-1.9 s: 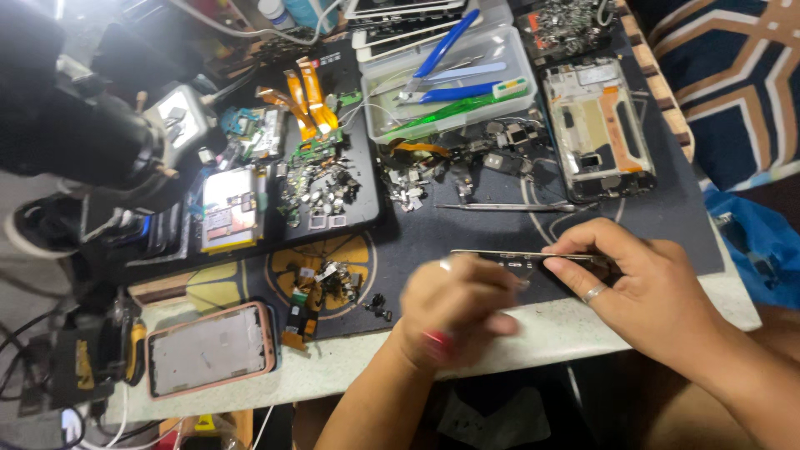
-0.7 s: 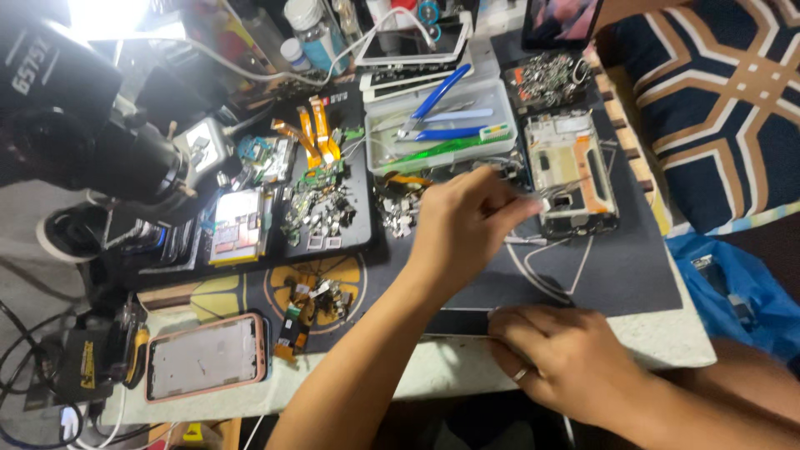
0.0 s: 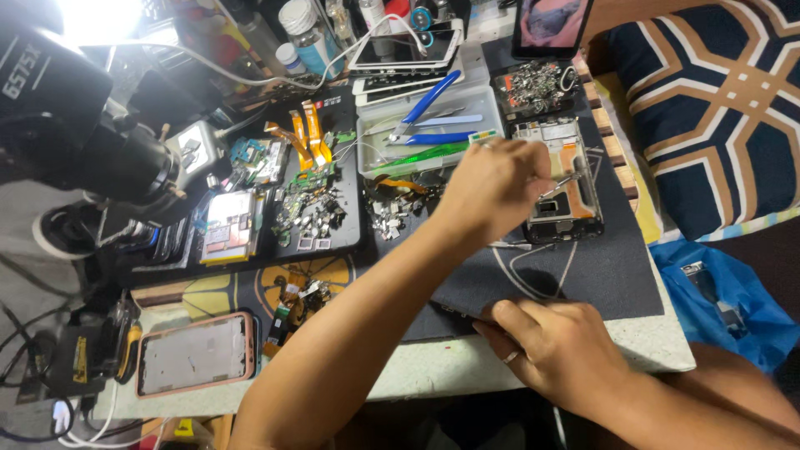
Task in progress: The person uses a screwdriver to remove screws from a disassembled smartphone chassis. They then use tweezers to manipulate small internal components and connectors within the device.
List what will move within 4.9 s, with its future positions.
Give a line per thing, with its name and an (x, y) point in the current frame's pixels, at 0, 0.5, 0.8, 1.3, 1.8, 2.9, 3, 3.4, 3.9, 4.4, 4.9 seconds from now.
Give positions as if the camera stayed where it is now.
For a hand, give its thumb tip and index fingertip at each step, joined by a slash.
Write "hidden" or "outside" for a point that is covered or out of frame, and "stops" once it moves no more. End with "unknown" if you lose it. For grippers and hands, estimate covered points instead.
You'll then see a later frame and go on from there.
silver screwdriver with red cap: (554, 189) (535, 195) stops
slim metal pry tool: (496, 245) (474, 245) (467, 241) (369, 322) (360, 309) (386, 311) (386, 312) (387, 311) (384, 321) (432, 370) (430, 369)
white phone screen assembly with dark backplate: (488, 319) (480, 325) (487, 312) (477, 285) (476, 288) (474, 289) (474, 290) (475, 289) (473, 293) (467, 292) (464, 290)
left hand: (551, 182)/(537, 175) (466, 251)/(455, 247) (446, 244)/(442, 241) (373, 337)/(365, 303) (363, 317)/(347, 304) (393, 317)/(376, 308) (391, 317)/(375, 307) (388, 319)/(373, 307) (359, 301)/(368, 296) (431, 326)/(433, 313) (427, 315)/(432, 296)
right hand: (485, 334)/(498, 321) (487, 335)/(496, 323) (494, 318)/(502, 303) (490, 288)/(494, 271) (488, 296)/(492, 275) (485, 297)/(490, 278) (486, 295)/(491, 279) (488, 293)/(494, 284) (486, 302)/(492, 287) (484, 316)/(488, 297) (490, 310)/(492, 293)

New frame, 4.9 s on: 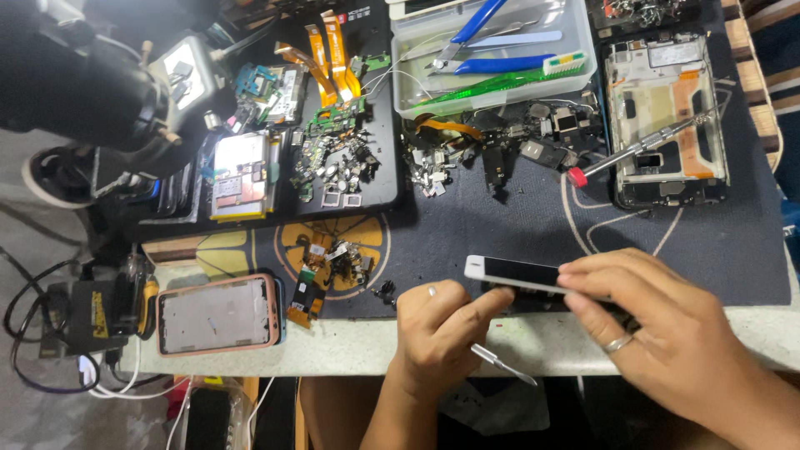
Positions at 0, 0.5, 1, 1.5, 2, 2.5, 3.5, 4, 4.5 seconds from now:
slim metal pry tool: (479, 350) (498, 340) (505, 321) (504, 317) (504, 317) (497, 327) (501, 327) (523, 340) (500, 308)
white phone screen assembly with dark backplate: (542, 278) (570, 231) (560, 252) (573, 256) (576, 262) (602, 248) (566, 244) (586, 238) (600, 229)
left hand: (491, 305)/(505, 287) (548, 309)/(527, 259) (570, 342)/(519, 248) (534, 312)/(535, 265) (528, 312)/(535, 267) (560, 328)/(515, 278) (563, 317)/(500, 283) (581, 330)/(529, 281) (532, 298)/(524, 265)
right hand: (574, 304)/(578, 282) (634, 236)/(622, 226) (591, 273)/(574, 239) (565, 278)/(572, 244) (566, 282)/(572, 244) (604, 287)/(598, 242) (595, 270)/(668, 200) (640, 229)/(622, 228) (645, 219)/(629, 224)

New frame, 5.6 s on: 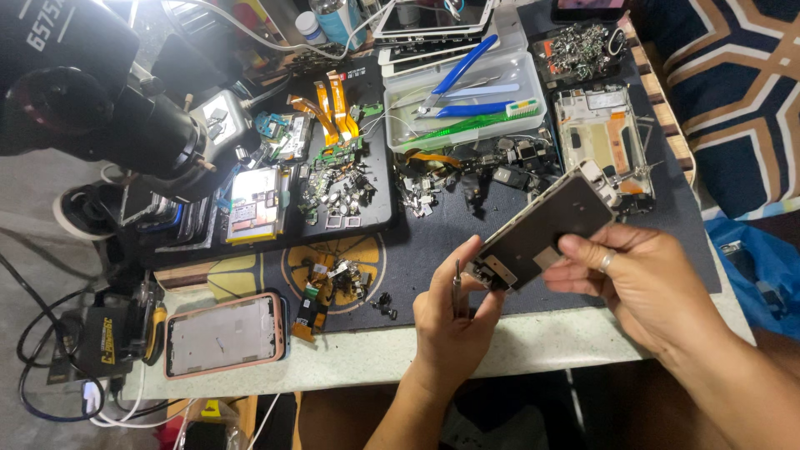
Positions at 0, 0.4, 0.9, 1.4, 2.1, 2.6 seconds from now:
slim metal pry tool: (456, 295) (456, 294) (449, 289) (459, 285) (450, 273) (446, 276)
white phone screen assembly with dark backplate: (544, 229) (543, 227) (536, 224) (536, 226) (529, 227) (528, 229)
right hand: (574, 241)/(569, 250) (572, 236)/(567, 245) (554, 245)/(553, 235) (546, 238)/(548, 224) (523, 258)/(545, 223) (536, 248)/(548, 236)

